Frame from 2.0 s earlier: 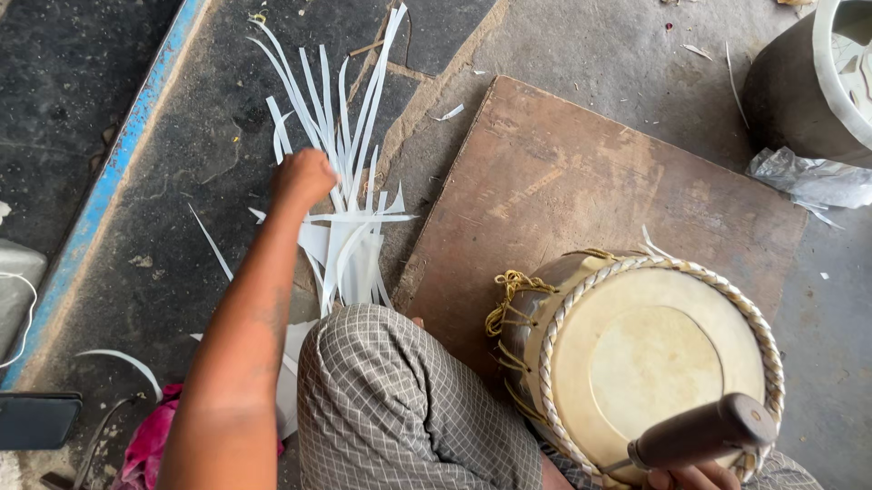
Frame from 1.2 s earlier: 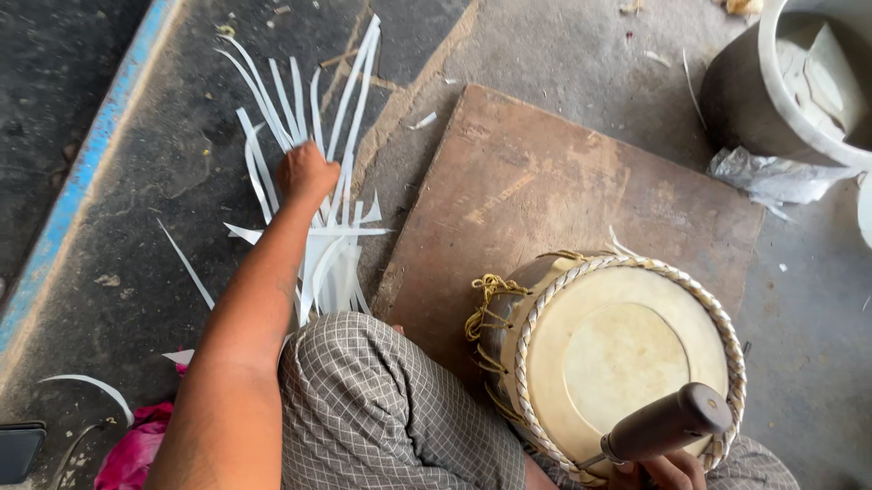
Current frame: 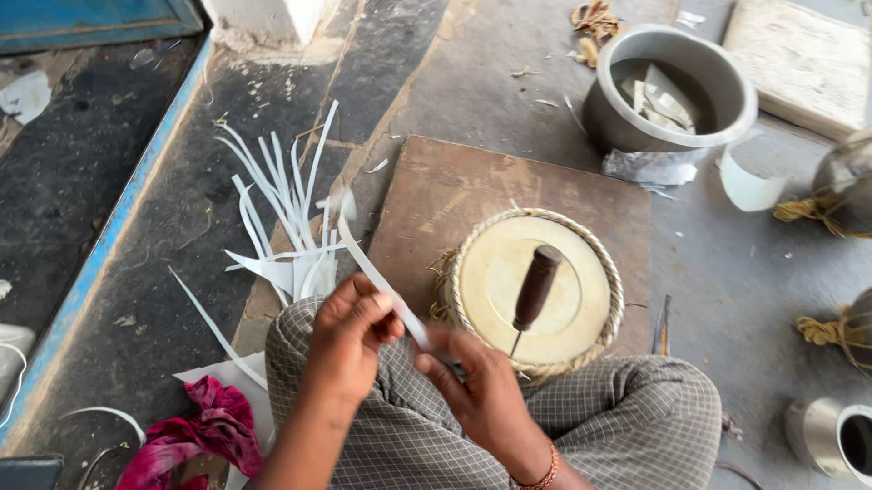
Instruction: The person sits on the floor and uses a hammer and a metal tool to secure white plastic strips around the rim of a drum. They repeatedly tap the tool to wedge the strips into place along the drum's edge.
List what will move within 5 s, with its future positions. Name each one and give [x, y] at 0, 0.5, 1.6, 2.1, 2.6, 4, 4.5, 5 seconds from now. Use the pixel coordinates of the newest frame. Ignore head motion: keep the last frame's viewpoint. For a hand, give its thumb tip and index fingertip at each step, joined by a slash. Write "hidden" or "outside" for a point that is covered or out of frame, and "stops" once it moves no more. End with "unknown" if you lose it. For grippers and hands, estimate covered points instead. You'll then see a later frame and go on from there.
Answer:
white plastic strip: [388, 293] [423, 390] [415, 336] [498, 409] [438, 376] [479, 357] [485, 356] [396, 323]
left hand: [384, 299]/[382, 301] [391, 302]/[400, 298] [348, 263]/[287, 228] [492, 417]/[504, 396] [444, 363]/[443, 359] [474, 364]/[473, 359] [484, 358]/[479, 357] [471, 352]/[503, 339]
right hand: [430, 366]/[428, 343] outside [534, 481]/[540, 469] [525, 441]/[525, 423] [497, 480]/[484, 460] [486, 351]/[492, 344] [509, 285]/[537, 253] [537, 267]/[555, 238]

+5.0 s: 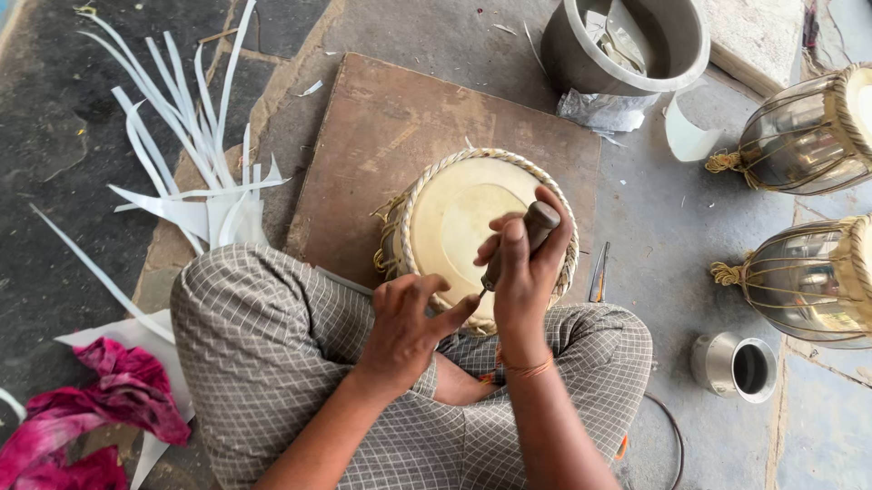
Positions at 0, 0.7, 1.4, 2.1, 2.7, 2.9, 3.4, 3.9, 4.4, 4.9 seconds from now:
wooden-handled awl: [515, 248] [519, 226] outside stops
white plastic strip: [347, 283] [347, 283] [434, 317] [459, 308] [520, 284] [530, 267] [559, 322] [522, 323] [523, 308] [510, 272]
left hand: [438, 314]/[476, 301] [461, 330]/[481, 329] [444, 327]/[432, 301] [443, 329]/[431, 316] [444, 341]/[440, 326] [447, 344]/[441, 321] [433, 335]/[425, 316] [439, 340]/[437, 333] [449, 339]/[451, 338] [457, 329]/[458, 329]
right hand: [521, 225]/[538, 195] [570, 170]/[540, 172] [497, 400]/[492, 366] [461, 293]/[489, 290] [478, 319]/[487, 280] [481, 300]/[485, 299] [547, 274]/[518, 288] [478, 293]/[478, 291] [483, 301]/[483, 296] [549, 236]/[522, 240]

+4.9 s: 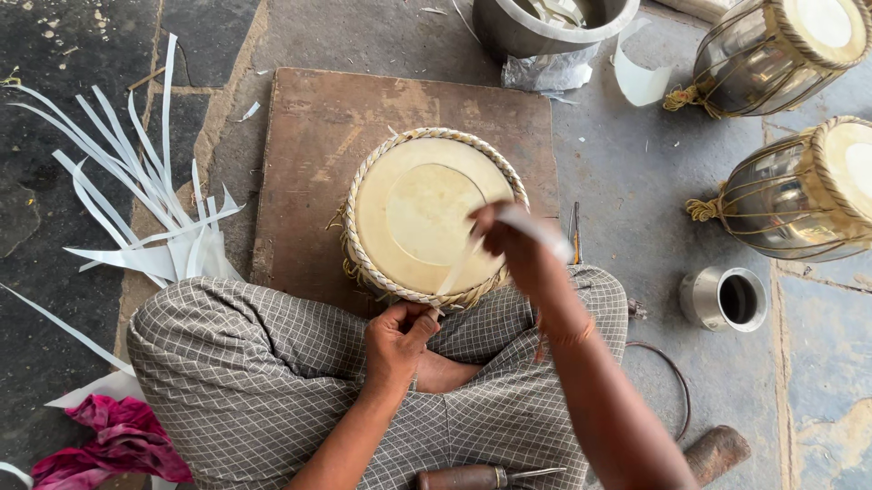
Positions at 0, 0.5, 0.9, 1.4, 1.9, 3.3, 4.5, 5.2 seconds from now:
wooden-handled awl: [466, 478] [466, 478] [522, 338] [492, 183] [448, 186] [542, 232] [508, 221] [445, 220]
white plastic strip: [470, 248] [414, 165] stops
white plastic strip: hidden hidden hidden hidden hidden hidden [96, 119] [344, 289]
left hand: [434, 313]/[436, 313] [404, 298]/[399, 292] [446, 262]/[443, 244] [440, 256]/[440, 235] [422, 243]/[423, 234] [177, 159]/[162, 155] [134, 131]/[125, 134] [338, 278]/[340, 259]
right hand: [497, 206]/[473, 215] [488, 429]/[472, 422] [508, 365]/[501, 316] [518, 166]/[517, 147] [463, 149]/[462, 159] [555, 204]/[522, 219] [545, 215]/[522, 197] [395, 358]/[389, 359]

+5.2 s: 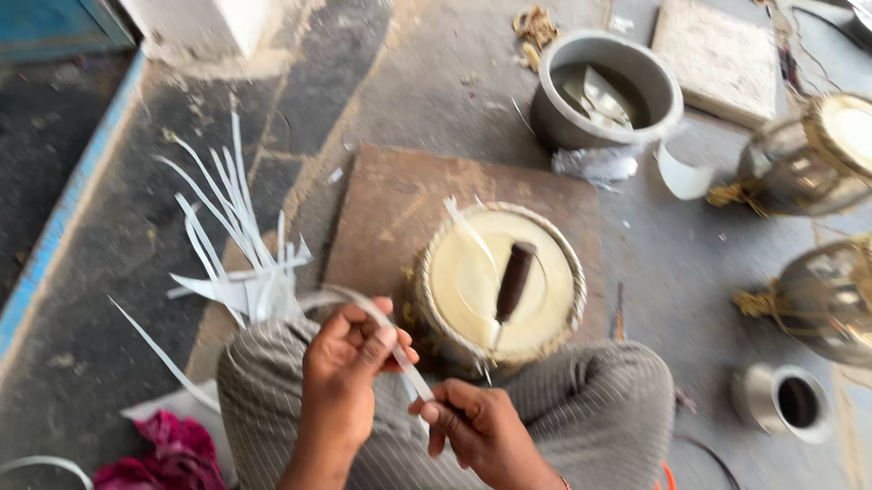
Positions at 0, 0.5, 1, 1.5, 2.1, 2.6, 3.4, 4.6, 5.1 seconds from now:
wooden-handled awl: [512, 286] [512, 286] [512, 286] [512, 286] [512, 286] [512, 286] [512, 286] [498, 281] [635, 180]
white plastic strip: [392, 340] [399, 472] [460, 404] [410, 473] outside outside outside [392, 484] [392, 484]
left hand: [392, 329]/[393, 312] [411, 345]/[413, 330] [467, 403]/[480, 395] [380, 350]/[390, 336] [436, 386]/[437, 380] [445, 374]/[441, 370] [454, 373]/[459, 363] [468, 360]/[490, 348] [472, 358]/[485, 355]
right hand: [430, 413]/[423, 414] outside outside outside/[505, 486] [478, 368]/[471, 362] [470, 359]/[475, 353] [469, 360]/[476, 353] [513, 257]/[508, 232] [650, 190]/[617, 199]

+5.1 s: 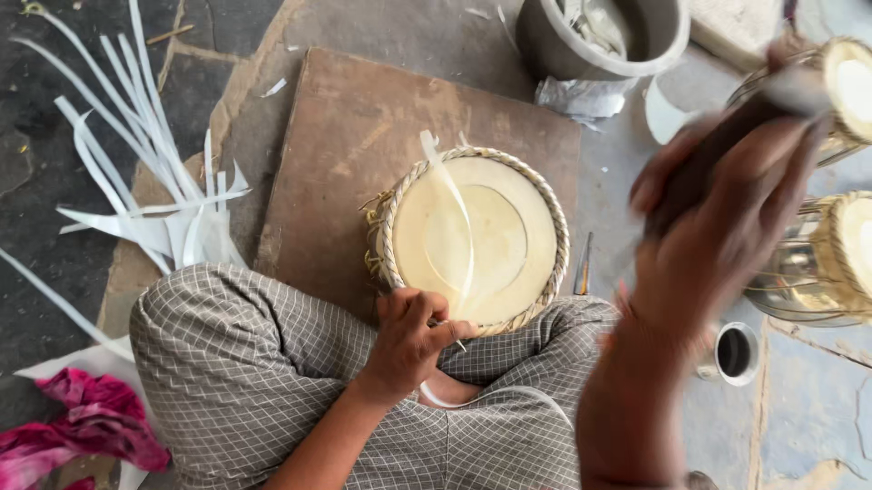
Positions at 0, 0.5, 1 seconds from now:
wooden-handled awl: [715, 157] outside outside
white plastic strip: [497, 392] [456, 406] [590, 201]
left hand: [455, 327]/[471, 327] [450, 334]/[461, 300] [450, 343]/[449, 313]
right hand: [741, 176]/[680, 176] [476, 346]/[485, 326] [621, 234]/[598, 240]

